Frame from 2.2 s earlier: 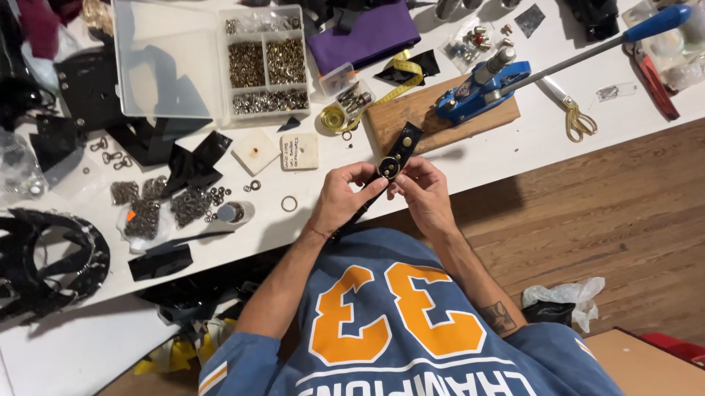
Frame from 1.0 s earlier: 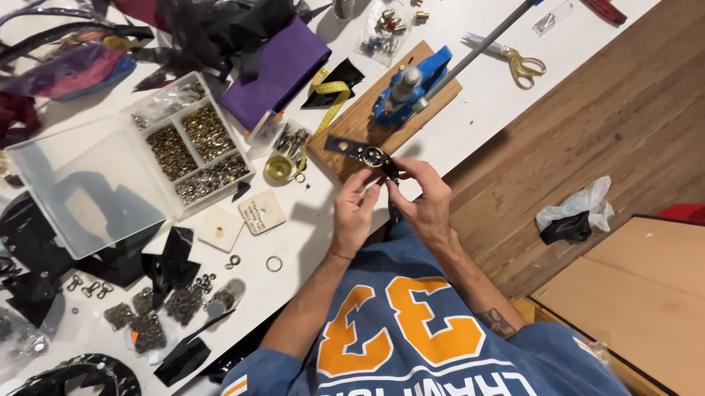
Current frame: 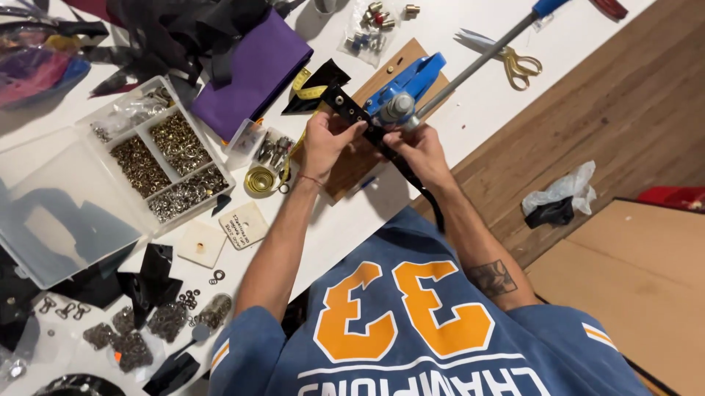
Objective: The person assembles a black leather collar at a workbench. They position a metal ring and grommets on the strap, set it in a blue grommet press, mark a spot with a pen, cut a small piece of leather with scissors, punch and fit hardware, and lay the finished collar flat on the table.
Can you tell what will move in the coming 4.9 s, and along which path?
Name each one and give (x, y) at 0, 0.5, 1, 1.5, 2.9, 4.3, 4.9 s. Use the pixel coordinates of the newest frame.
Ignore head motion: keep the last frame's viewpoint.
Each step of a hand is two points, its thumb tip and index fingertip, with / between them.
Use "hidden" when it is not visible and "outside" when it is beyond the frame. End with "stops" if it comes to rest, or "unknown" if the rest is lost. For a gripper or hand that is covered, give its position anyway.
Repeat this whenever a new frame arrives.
black leather collar strap with rings: (388, 150) (378, 144) (383, 142) (381, 147) (370, 158) (366, 146) (364, 147)
blue grommet press with lever: (405, 93) (405, 93) (405, 93) (405, 93) (358, 129) (426, 101) (403, 94)
right hand: (388, 137)/(384, 133) (382, 135)/(379, 132) (383, 128)/(383, 124) (376, 132)/(381, 124) (519, 106)/(499, 141) outside/(607, 24) (414, 122)/(416, 116)

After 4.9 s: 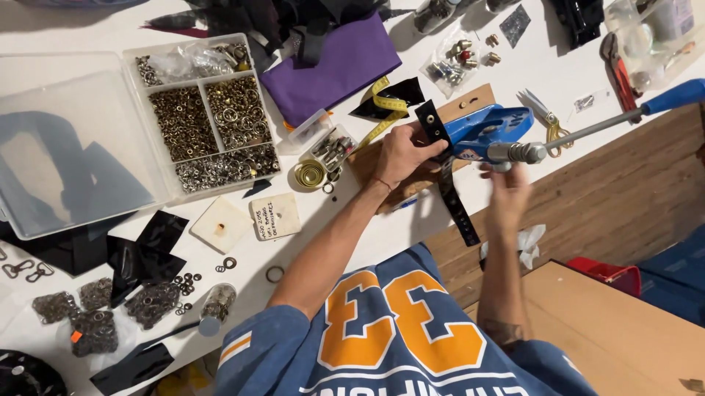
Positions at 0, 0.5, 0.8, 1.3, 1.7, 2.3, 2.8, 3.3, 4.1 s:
blue grommet press with lever: (491, 132) (491, 132) (491, 132) (491, 132) (491, 132) (486, 140) (479, 151) (461, 139) hidden
right hand: (496, 163)/(497, 158) (463, 158)/(460, 152) (462, 155)/(461, 152) (456, 153)/(463, 147) (459, 155)/(465, 146) unknown

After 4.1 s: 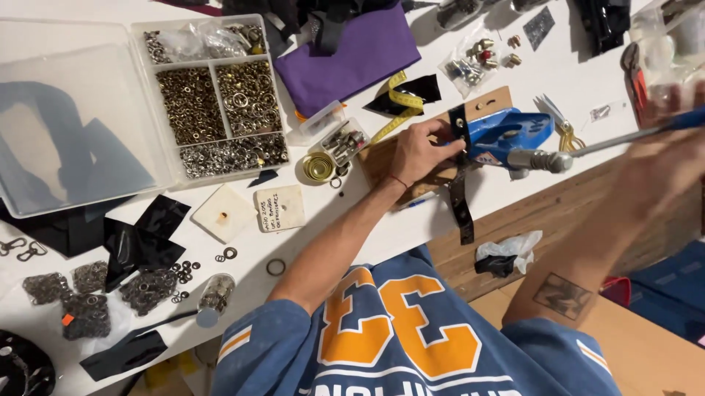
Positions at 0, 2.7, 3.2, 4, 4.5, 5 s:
blue grommet press with lever: hidden (499, 139) (509, 129) stops

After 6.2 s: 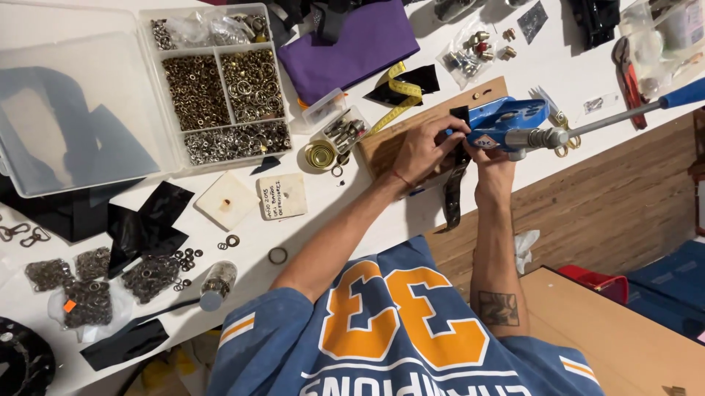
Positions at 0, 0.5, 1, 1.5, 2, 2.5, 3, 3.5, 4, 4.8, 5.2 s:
black leather collar strap with rings: (458, 167) (457, 167) (452, 168) (461, 167) (460, 161) (434, 202) (432, 231) (426, 218) (431, 210) (435, 220) (426, 225)
left hand: (464, 136)/(464, 126) (461, 147)/(464, 133) (458, 148)/(462, 133) (462, 148)/(466, 130) (455, 139)/(460, 121) (410, 190)/(412, 179) (378, 233)/(382, 225) (363, 245)/(356, 234) (389, 254)/(383, 239) (390, 247)/(379, 234) (383, 252)/(370, 238)
right hand: (469, 142)/(480, 131) (632, 115)/(615, 97) outside/(674, 201) (578, 237)/(550, 238) (648, 126)/(673, 115) (445, 200)/(443, 190) (448, 229)/(434, 229) (471, 202)/(468, 186) (463, 223)/(461, 206) (466, 222)/(469, 207) (485, 210)/(487, 199)

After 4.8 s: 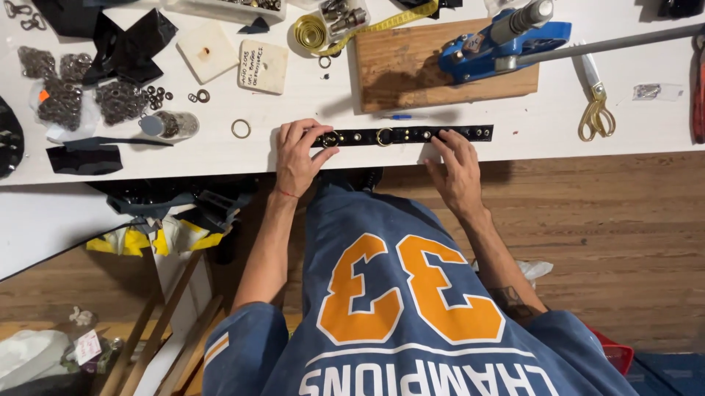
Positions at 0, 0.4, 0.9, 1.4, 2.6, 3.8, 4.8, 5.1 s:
black leather collar strap with rings: (391, 136) (379, 137) (377, 135) (377, 132) (371, 137) (356, 139) (356, 142) (324, 156)
left hand: (337, 152)/(329, 130) (327, 151)/(316, 126) (321, 152)/(310, 122) (303, 144)/(300, 127) (276, 149)/(273, 128) (319, 106)/(315, 90) (253, 160)/(235, 143) (265, 170)/(259, 154)
right hand: (429, 162)/(434, 139) (454, 157)/(457, 140) (440, 151)/(447, 135) (381, 144)/(388, 125) (469, 147)/(470, 127) (471, 124)/(477, 114) (331, 146)/(331, 123) (324, 165)/(319, 157)

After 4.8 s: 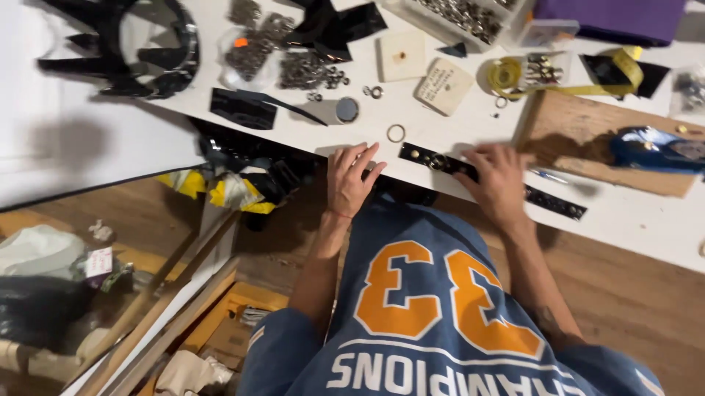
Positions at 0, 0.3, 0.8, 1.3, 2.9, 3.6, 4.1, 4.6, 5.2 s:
black leather collar strap with rings: (490, 180) (455, 183) (479, 208) (490, 212) (480, 179) (487, 199) (460, 175) (500, 175) hidden
white square block with handwriting: (444, 86) (444, 86) (444, 86) (444, 86) (426, 127) (448, 119) hidden hidden hidden
left hand: (381, 164)/(374, 144) (388, 177)/(393, 161) (397, 196)/(398, 184) (416, 208)/(420, 201) (425, 149)/(426, 118) (406, 195)/(409, 176) unknown
right hand: (458, 174)/(468, 154) (440, 188)/(441, 180) (472, 222)/(490, 198) (505, 224)/(508, 211) (509, 110)/(526, 101) (560, 227)/(579, 211) (552, 198)/(562, 198) (591, 198)/(596, 198) (364, 243)/(366, 242)

